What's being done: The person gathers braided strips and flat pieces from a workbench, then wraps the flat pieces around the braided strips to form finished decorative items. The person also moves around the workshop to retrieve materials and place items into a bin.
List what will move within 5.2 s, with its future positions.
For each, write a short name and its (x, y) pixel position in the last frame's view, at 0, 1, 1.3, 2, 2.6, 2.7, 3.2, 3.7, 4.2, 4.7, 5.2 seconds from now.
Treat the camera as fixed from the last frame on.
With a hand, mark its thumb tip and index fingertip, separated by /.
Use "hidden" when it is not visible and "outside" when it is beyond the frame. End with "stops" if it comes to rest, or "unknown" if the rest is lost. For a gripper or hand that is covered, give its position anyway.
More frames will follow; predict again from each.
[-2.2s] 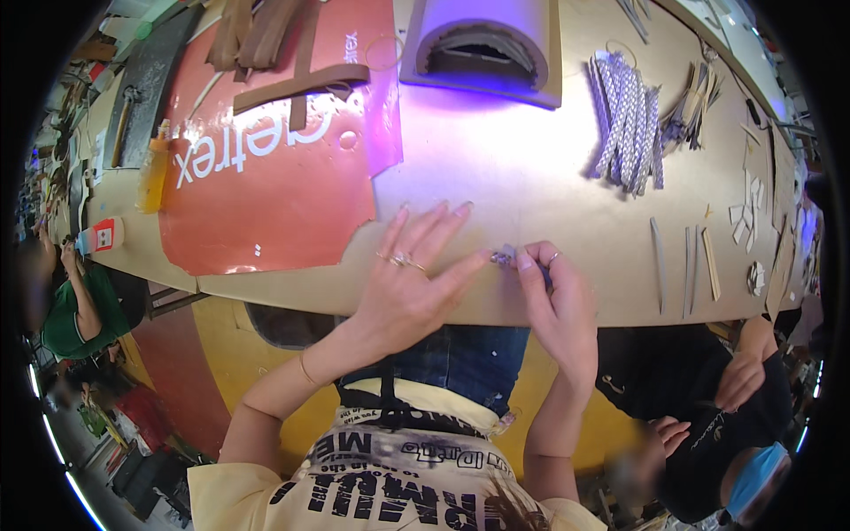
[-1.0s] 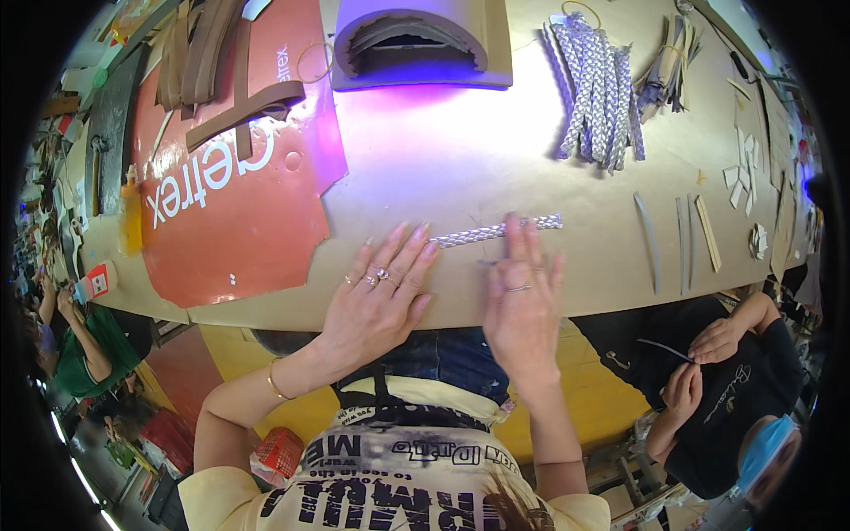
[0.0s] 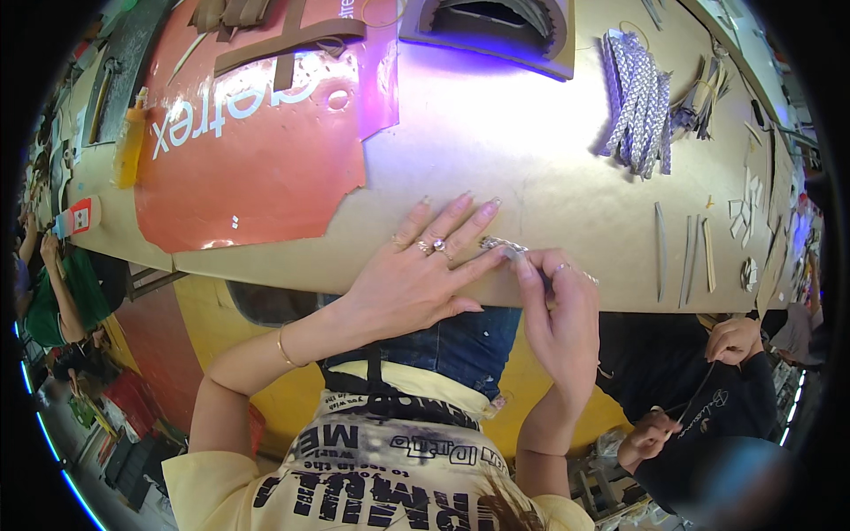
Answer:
silver braided strip: (518, 250) (504, 243) (505, 243) (503, 241) (511, 247) (512, 248) (506, 243) (513, 248) (508, 245) (513, 247) (529, 252)
flat grey strip: (515, 255) (519, 259) (520, 259) (521, 260) (537, 268) (537, 269) (536, 266) (538, 270) (541, 267) (540, 270) (535, 260)
right hand: (526, 267)/(527, 268) (511, 250)/(513, 257) (510, 250)/(512, 256) (506, 249)/(512, 255) (522, 258)/(529, 264) (522, 256)/(528, 264) (522, 253)/(526, 262) (521, 256)/(524, 262) (524, 254)/(527, 260) (522, 254)/(528, 264) (548, 262)/(551, 268)

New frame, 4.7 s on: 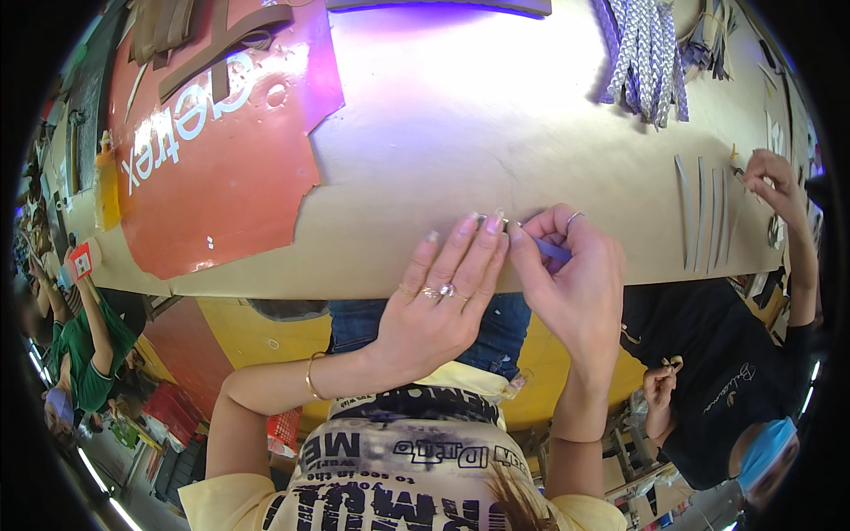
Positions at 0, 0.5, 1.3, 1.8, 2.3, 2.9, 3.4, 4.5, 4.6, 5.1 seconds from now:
silver braided strip: (510, 223) (531, 226) (530, 227) (542, 230) stops
left hand: (471, 280)/(486, 231) (474, 275)/(485, 225) (481, 270)/(516, 232) (479, 268)/(516, 232) (491, 266)/(534, 232) (490, 270)/(535, 230) (494, 280)/(546, 236) (508, 278)/(542, 239) (507, 277)/(545, 238) (513, 276)/(551, 239)
right hand: (520, 231)/(530, 241) (553, 237)/(558, 243) (555, 239)/(565, 247) (572, 247)/(579, 256) (573, 244)/(576, 252) (593, 250)/(597, 257) (594, 247)/(595, 257) (587, 256)/(602, 254) stops

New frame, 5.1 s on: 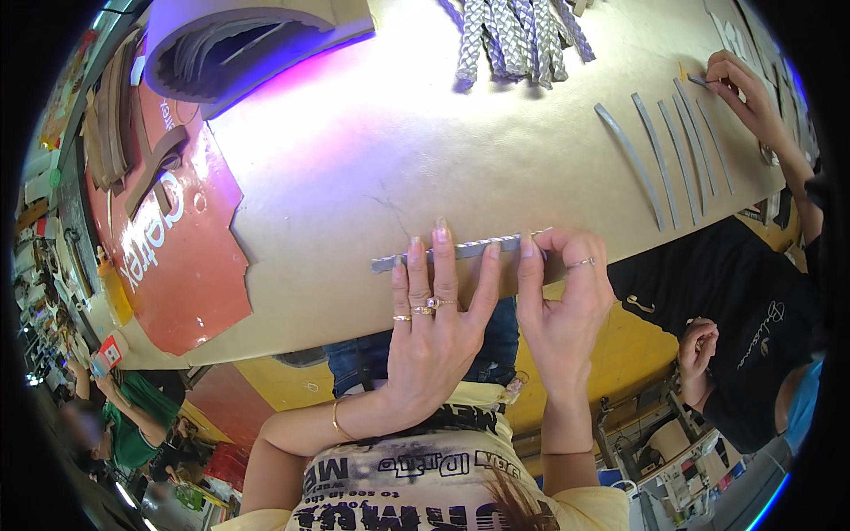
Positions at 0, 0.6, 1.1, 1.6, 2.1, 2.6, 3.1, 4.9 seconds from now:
silver braided strip: (464, 244) (464, 243) (467, 243) (467, 243) (467, 243) (469, 242) (469, 239) (300, 144)
flat grey strip: (464, 252) (464, 251) (467, 251) (467, 251) (467, 251) (468, 251) (469, 248) (298, 148)
left hand: (457, 292)/(485, 246) (463, 287)/(493, 240) (460, 284)/(495, 238) (455, 287)/(493, 240) (455, 287)/(491, 240) (457, 285)/(489, 240) (436, 303)/(417, 249) (395, 279)/(372, 239)
right hand: (528, 248)/(539, 243) (526, 245)/(541, 243) (542, 251)/(553, 251) (538, 250)/(551, 249) (546, 246)/(565, 241) (513, 281)/(520, 243) (506, 276)/(533, 226) (533, 46)/(536, 31)

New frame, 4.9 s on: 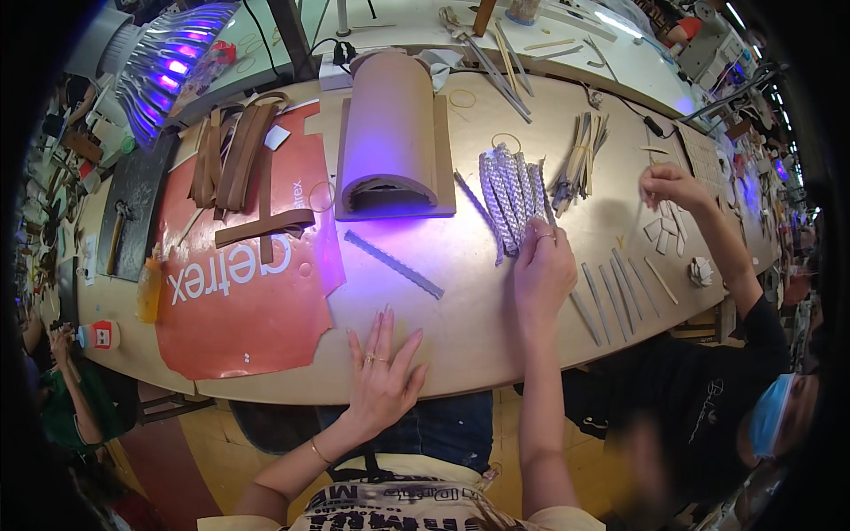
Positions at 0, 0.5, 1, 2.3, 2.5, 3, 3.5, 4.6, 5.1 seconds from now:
silver braided strip: hidden (514, 220) (481, 324) (457, 348) (459, 348) (431, 350) (433, 345) (422, 344) (422, 345)
silver braided strip: (473, 202) (480, 209) (454, 261) stops
flat grey strip: (586, 316) (586, 316) (586, 316) (567, 283) (567, 308) (481, 341) (436, 354) (458, 360) (453, 360)
left hand: (418, 366)/(414, 332) (414, 363)/(416, 337) (423, 352)/(432, 327) (448, 395)/(449, 348) (449, 398)/(446, 349) (428, 388)/(422, 351) (425, 386)/(420, 350) (409, 380)/(406, 352) (410, 378)/(407, 346)
right hand: (529, 232)/(533, 222) (506, 232)/(509, 234) (498, 343)/(492, 349) (572, 290)/(579, 287) (570, 311)/(559, 314) (485, 339)/(483, 347) (434, 354)/(444, 361) (427, 345)/(436, 354) (424, 346)/(436, 350)

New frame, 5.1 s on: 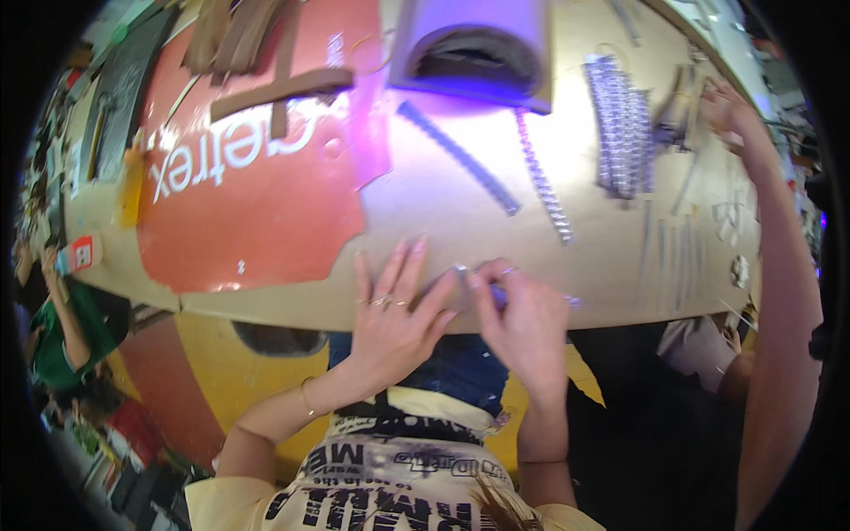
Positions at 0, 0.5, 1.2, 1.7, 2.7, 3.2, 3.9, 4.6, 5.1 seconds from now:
silver braided strip: (471, 273) (513, 279) hidden hidden (473, 271) (471, 272) (480, 272) (489, 278) (491, 280)
flat grey strip: (497, 293) (490, 277) (486, 278) (489, 283) (500, 294) (497, 296) (505, 297) (514, 301) (514, 300)
left hand: (448, 311)/(454, 272) (654, 60)/(658, 107) (676, 72)/(685, 112) (723, 112)/(711, 153) (424, 298)/(449, 270) (429, 302)/(448, 273) (428, 297)/(449, 265) (440, 319)/(466, 288) (446, 318)/(467, 282)
right hand: (476, 276)/(487, 282) (474, 268)/(482, 273) (478, 271)/(485, 268) (481, 271)/(490, 273) (478, 274)/(489, 284) (479, 272)/(486, 283) (483, 281)/(491, 291) (494, 287)/(501, 296) (498, 289)/(504, 294)

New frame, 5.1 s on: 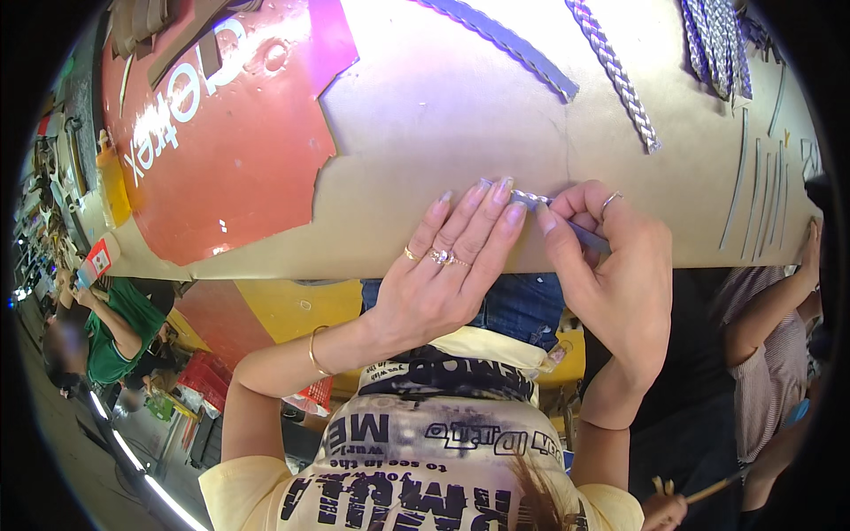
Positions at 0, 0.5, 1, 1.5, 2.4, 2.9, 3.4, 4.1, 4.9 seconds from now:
silver braided strip: (541, 199) (540, 199) (562, 206) (530, 187) (537, 210) (554, 210) (574, 221) (595, 227) (595, 227)
flat grey strip: (574, 230) (575, 230) (581, 225) (527, 187) (543, 223) (557, 221) (580, 233) (587, 239) (587, 239)
left hand: (481, 251)/(507, 203) (486, 251)/(510, 202) (473, 242)/(507, 195) (660, 332)/(702, 287) (494, 274)/(495, 221) (520, 238)/(518, 176) (521, 221)/(501, 165) (421, 250)/(400, 159) (396, 249)/(385, 160)
right hand: (550, 215)/(559, 220) (552, 213)/(562, 221) (576, 219)/(592, 223) (728, 282)/(735, 230) (560, 215)/(583, 226) (579, 197)/(593, 202) (593, 193)/(601, 190) (666, 245)/(650, 219) (639, 213)/(629, 220)

